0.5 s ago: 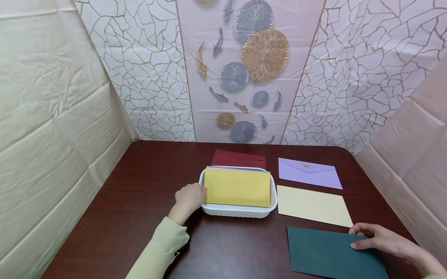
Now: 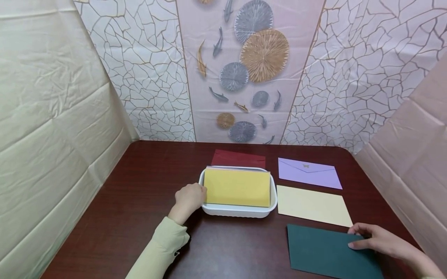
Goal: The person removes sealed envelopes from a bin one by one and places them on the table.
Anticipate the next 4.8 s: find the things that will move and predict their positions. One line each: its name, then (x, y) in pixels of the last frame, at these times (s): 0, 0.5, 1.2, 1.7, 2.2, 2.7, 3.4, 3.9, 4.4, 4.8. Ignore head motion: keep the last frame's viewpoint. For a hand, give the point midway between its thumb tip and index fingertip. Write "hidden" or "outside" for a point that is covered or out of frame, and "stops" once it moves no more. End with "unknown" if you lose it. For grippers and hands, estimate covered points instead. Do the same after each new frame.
right hand: (352, 237) (350, 238) (348, 238) (347, 237) (346, 238) (344, 238) (338, 217) (295, 195) (270, 182) (267, 180)

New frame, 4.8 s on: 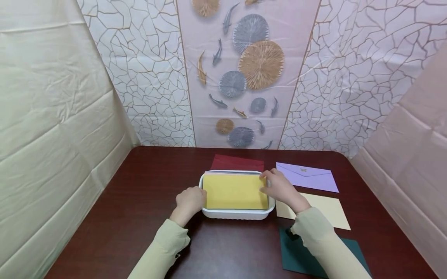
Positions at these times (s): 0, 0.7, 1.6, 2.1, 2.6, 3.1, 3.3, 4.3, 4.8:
right hand: (265, 183) (260, 180) (253, 181) (252, 180) (233, 182) (214, 181) (214, 180) (257, 184) (259, 187)

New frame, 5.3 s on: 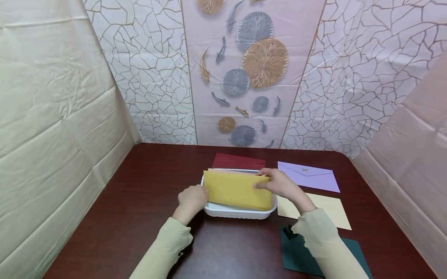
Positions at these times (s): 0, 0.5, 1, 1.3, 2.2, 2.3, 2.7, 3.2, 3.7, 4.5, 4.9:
yellow envelope: (237, 191) (237, 190) (238, 191) (238, 191) (246, 192) (247, 193) (249, 195) (251, 195) (253, 197) (254, 206) (254, 214)
right hand: (259, 181) (258, 179) (256, 179) (258, 179) (273, 186) (274, 188) (277, 189) (280, 191) (282, 196) (282, 202) (283, 210)

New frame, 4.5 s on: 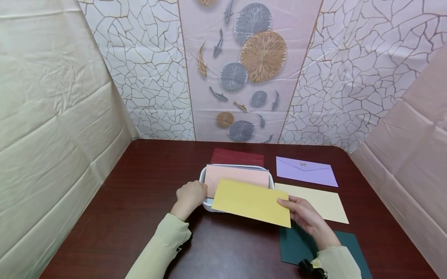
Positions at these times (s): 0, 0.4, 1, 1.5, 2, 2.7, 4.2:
yellow envelope: (253, 201) (253, 210) (248, 227) (238, 239) (237, 234) (239, 235) (238, 244)
right hand: (281, 198) (282, 205) (277, 217) (267, 224) (265, 219) (271, 225) (272, 248)

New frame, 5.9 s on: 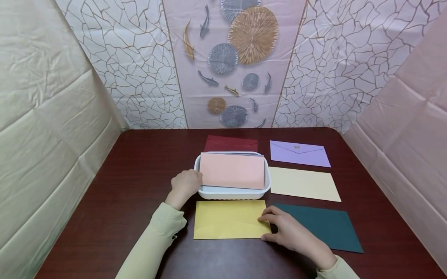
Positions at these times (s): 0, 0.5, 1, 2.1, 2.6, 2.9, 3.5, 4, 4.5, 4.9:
left hand: (202, 180) (202, 179) (202, 180) (202, 179) (199, 172) (201, 166) (218, 158) (222, 159) (225, 162) (227, 162)
right hand: (263, 228) (264, 218) (270, 176) (269, 169) stops

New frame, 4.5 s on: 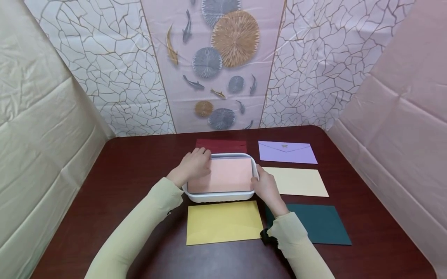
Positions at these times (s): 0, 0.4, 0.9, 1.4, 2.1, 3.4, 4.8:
pink envelope: (221, 175) (220, 175) (220, 176) (221, 178) (222, 168) (165, 146) (155, 159)
left hand: (214, 164) (216, 164) (216, 166) (214, 172) (211, 168) (157, 150) (156, 168)

